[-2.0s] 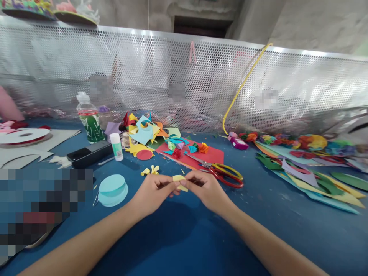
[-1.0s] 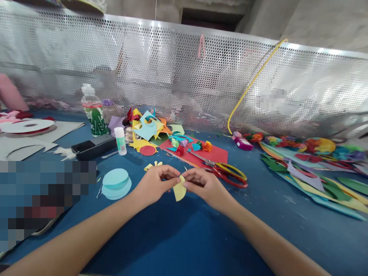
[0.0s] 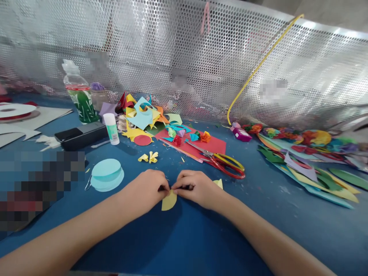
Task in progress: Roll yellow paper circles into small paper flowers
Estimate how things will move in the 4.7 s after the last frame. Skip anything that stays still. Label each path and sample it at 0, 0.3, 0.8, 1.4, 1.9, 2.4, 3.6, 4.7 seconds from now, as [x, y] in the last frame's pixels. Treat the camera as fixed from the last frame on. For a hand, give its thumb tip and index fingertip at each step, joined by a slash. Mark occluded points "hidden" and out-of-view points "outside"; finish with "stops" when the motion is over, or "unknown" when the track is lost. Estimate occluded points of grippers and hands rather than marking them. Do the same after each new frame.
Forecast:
yellow folded paper piece: [169, 201] [169, 201] [169, 201] [169, 200] [170, 199] [171, 192] [174, 183] [178, 180]
left hand: [167, 190]/[170, 197] [165, 191]/[167, 198] [166, 191]/[167, 199] [161, 194]/[161, 206] [160, 196]/[162, 203] [174, 184]/[171, 189] [177, 176]/[177, 181] [178, 175]/[184, 177]
right hand: [175, 191]/[171, 190] [176, 192]/[171, 194] [175, 192]/[171, 192] [179, 191]/[172, 192] [181, 185]/[175, 186] [178, 182]/[179, 183] [181, 174]/[177, 178] [185, 173]/[184, 179]

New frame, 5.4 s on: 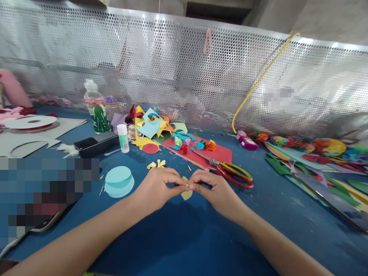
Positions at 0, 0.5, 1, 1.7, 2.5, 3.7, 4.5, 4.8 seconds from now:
yellow folded paper piece: [186, 189] [188, 188] [188, 187] [188, 199] [187, 195] [188, 213] stops
left hand: [191, 187]/[192, 190] [188, 181]/[189, 184] [186, 182]/[189, 188] [188, 197]/[181, 198] [186, 188]/[184, 178] [183, 206]/[184, 213] stops
right hand: [190, 183]/[189, 190] [194, 181]/[192, 186] [192, 181]/[186, 182] [186, 191]/[183, 199] [190, 179]/[190, 181] [193, 201]/[188, 207] [195, 198]/[189, 205] [199, 196]/[197, 206]

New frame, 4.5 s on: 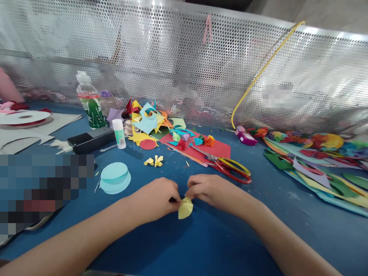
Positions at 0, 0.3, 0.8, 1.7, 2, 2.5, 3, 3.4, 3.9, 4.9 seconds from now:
yellow folded paper piece: [185, 208] [185, 207] [184, 208] [188, 180] [187, 183] [187, 185] [187, 186] [187, 191] [187, 190] [184, 188]
left hand: [178, 204]/[180, 210] [178, 204]/[180, 210] [180, 193]/[180, 201] [186, 177]/[192, 177] [186, 180]/[191, 180] [187, 182]/[191, 183] [185, 182]/[188, 182] [187, 184]/[189, 185] [186, 185]/[187, 190] [187, 194]/[181, 192]
right hand: [192, 194]/[187, 200] [196, 191]/[194, 201] [188, 194]/[189, 198] [192, 177]/[190, 183] [192, 180]/[190, 184] [193, 180]/[191, 184] [193, 182]/[191, 186] [191, 183]/[189, 188] [192, 185]/[190, 190] [188, 189]/[187, 194]

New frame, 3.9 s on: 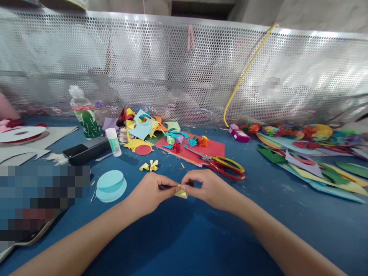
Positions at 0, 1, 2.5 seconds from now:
yellow folded paper piece: [181, 192] [178, 190] [179, 177]
left hand: [179, 188]/[182, 192] [180, 196]/[175, 195] [180, 183]/[176, 181]
right hand: [185, 186]/[183, 191] [181, 191]/[181, 196] [184, 178]/[183, 187]

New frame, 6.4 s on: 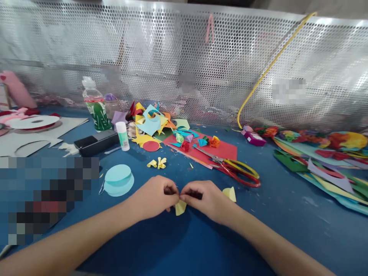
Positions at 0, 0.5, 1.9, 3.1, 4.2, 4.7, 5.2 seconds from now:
yellow folded paper piece: [181, 206] [183, 206] [183, 207] [181, 205] [183, 197] [184, 186] [185, 194]
left hand: [178, 196]/[180, 201] [179, 197]/[181, 202] [180, 200]/[181, 205] [181, 194]/[179, 202] [183, 189]/[187, 197] [182, 183]/[186, 186] [183, 191]/[190, 191]
right hand: [184, 196]/[183, 201] [188, 197]/[186, 199] [187, 200]/[184, 202] [190, 195]/[188, 197] [187, 188]/[184, 194] [188, 185]/[186, 192] [190, 191]/[188, 198]

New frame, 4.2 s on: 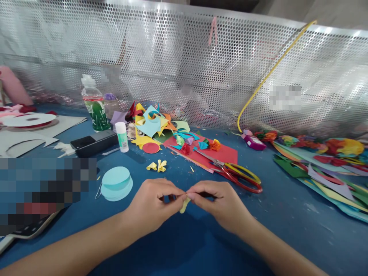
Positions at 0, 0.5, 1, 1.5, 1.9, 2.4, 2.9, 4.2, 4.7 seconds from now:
yellow folded paper piece: [185, 203] [186, 191] [187, 200] [187, 200] [187, 203] [185, 198] [187, 196] [157, 152] [138, 159]
yellow folded paper piece: [234, 196] [234, 196] [234, 196] [234, 196] [234, 196] [234, 196] [234, 196] [234, 203] [239, 207]
left hand: [185, 195]/[189, 203] [184, 189]/[188, 192] [185, 197]/[192, 196] [184, 194]/[190, 194] [187, 200]/[188, 202] [187, 201]/[182, 201] [184, 200]/[189, 202] [158, 157]/[157, 149] [170, 174]/[175, 172]
right hand: [190, 194]/[185, 200] [190, 190]/[188, 198] [192, 197]/[190, 205] [191, 196]/[189, 204] [189, 196]/[189, 207] [192, 199]/[189, 204] [191, 192]/[190, 197] [233, 213]/[222, 193] [220, 202]/[223, 200]

